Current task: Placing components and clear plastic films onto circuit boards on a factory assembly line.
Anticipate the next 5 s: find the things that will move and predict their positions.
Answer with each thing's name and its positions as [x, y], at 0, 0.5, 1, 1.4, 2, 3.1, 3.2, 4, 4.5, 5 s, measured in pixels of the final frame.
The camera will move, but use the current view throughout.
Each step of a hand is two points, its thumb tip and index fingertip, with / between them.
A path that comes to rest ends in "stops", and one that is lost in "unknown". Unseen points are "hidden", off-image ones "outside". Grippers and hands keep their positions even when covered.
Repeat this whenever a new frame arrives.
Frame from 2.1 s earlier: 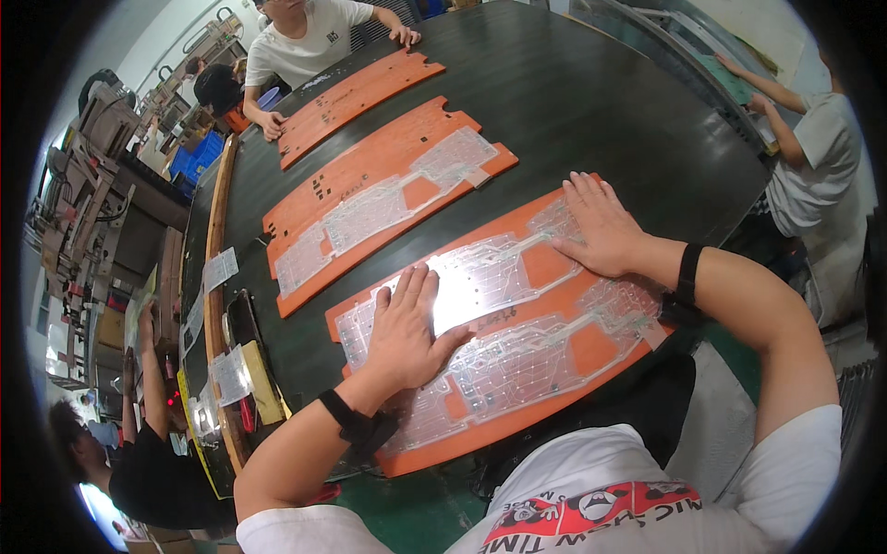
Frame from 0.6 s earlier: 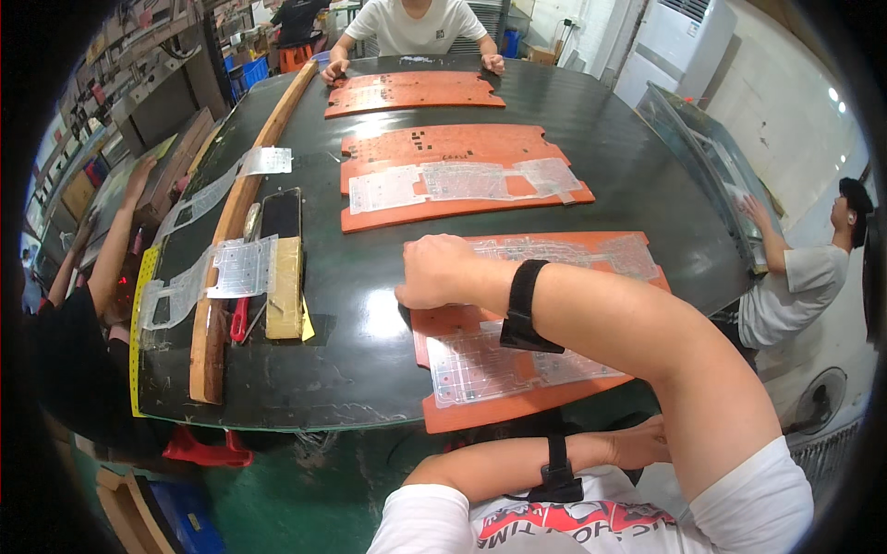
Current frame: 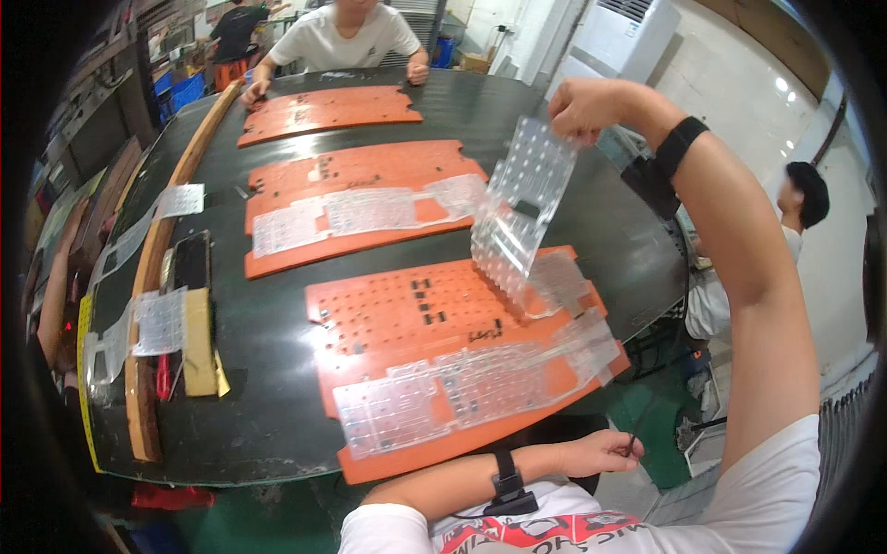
clear printed circuit film: [513, 235] [671, 193] [764, 363] [686, 446] [646, 481] [619, 530] stops
clear printed circuit film: [488, 384] [488, 384] [488, 384] [488, 384] hidden hidden hidden [479, 359] [488, 385] [636, 260]
left hand: [631, 467]/[639, 458] [618, 468]/[624, 460] [593, 504]/[589, 507] [577, 491]/[565, 498] [591, 478]/[573, 483] [586, 487]/[571, 490] [581, 489]/[570, 491] [576, 510]/[563, 507] [584, 498]/[568, 498] [639, 451]/[625, 456]
right hand: [561, 130]/[571, 137] [752, 120]/[756, 127] [836, 364]/[834, 369] [731, 436]/[728, 439] [649, 498]/[644, 500] [546, 541]/[539, 543] [561, 529]/[557, 532] [380, 432]/[386, 420] [403, 374]/[421, 373] [700, 149]/[706, 157]

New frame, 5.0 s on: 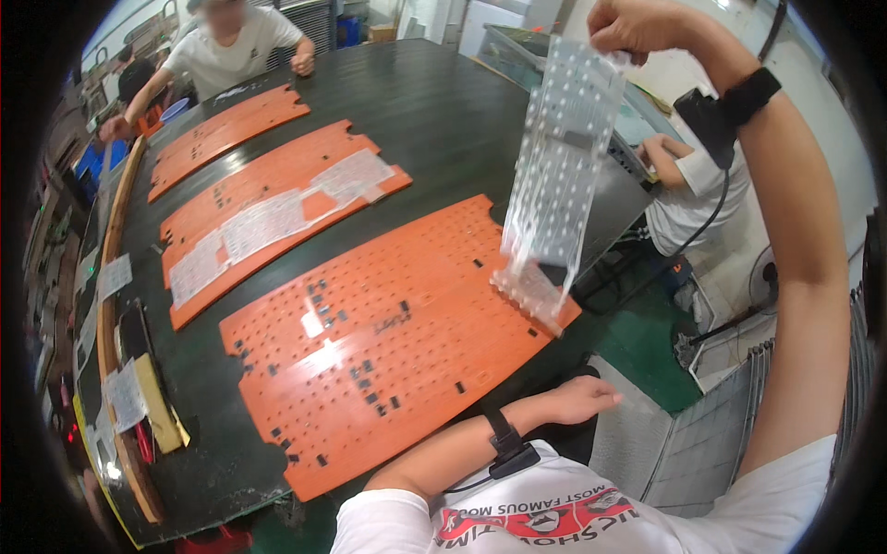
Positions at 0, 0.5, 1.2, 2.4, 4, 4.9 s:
clear printed circuit film: [552, 194] [735, 182] [705, 440] [655, 488] [525, 546] [525, 549]
left hand: [619, 401]/[607, 406] [643, 352]/[636, 355] [595, 512]/[571, 510] [629, 417]/[626, 423] [554, 509]/[545, 509] [553, 515]/[543, 516]
right hand: [603, 46]/[615, 54] [817, 144]/[818, 152] [769, 428]/[766, 433] [697, 538]/[691, 542] outside outside

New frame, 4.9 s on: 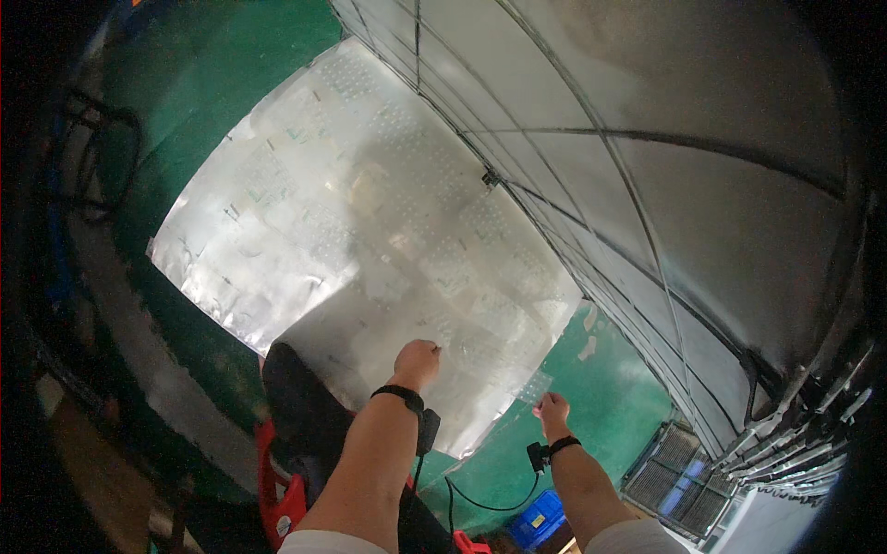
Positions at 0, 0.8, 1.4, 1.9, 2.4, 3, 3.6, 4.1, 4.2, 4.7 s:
clear printed circuit film: [478, 367] [525, 351] [430, 363] hidden hidden hidden hidden hidden hidden hidden
left hand: [438, 349]/[434, 355] [437, 351]/[426, 352] [200, 367]/[206, 357] unknown
right hand: [543, 394]/[540, 399] [557, 398]/[556, 398] [497, 426]/[502, 429] [197, 285]/[200, 277] unknown

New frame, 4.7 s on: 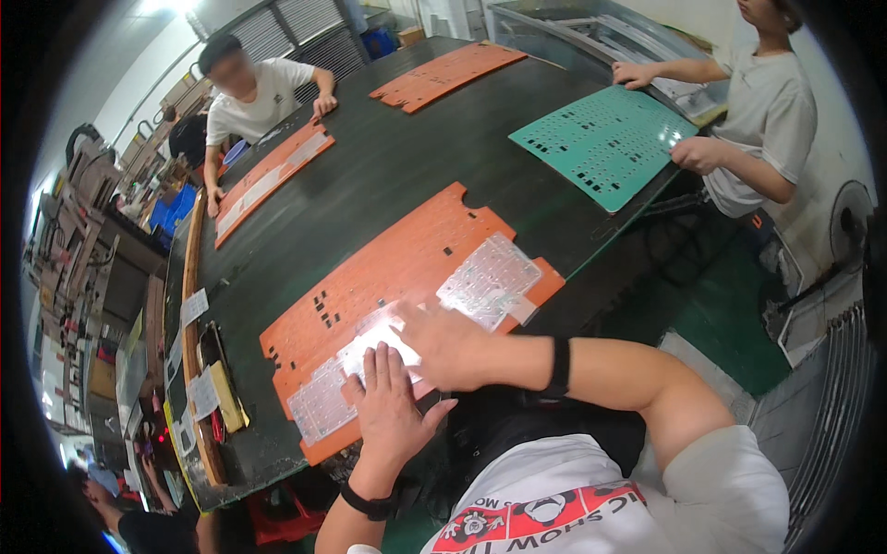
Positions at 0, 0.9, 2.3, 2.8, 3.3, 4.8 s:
clear printed circuit film: [194, 402] [194, 402] [194, 402] [190, 403] [167, 348] [365, 285]
left hand: [451, 400]/[392, 349] [414, 393]/[364, 348] [225, 419]/[195, 400] [219, 390]/[207, 381] [144, 335]/[144, 337] [288, 363]/[289, 365]
right hand: [421, 355]/[407, 320] [497, 308]/[501, 242] [577, 203]/[564, 201] [567, 220]/[560, 212] [506, 241]/[502, 225] [487, 173]/[488, 184]

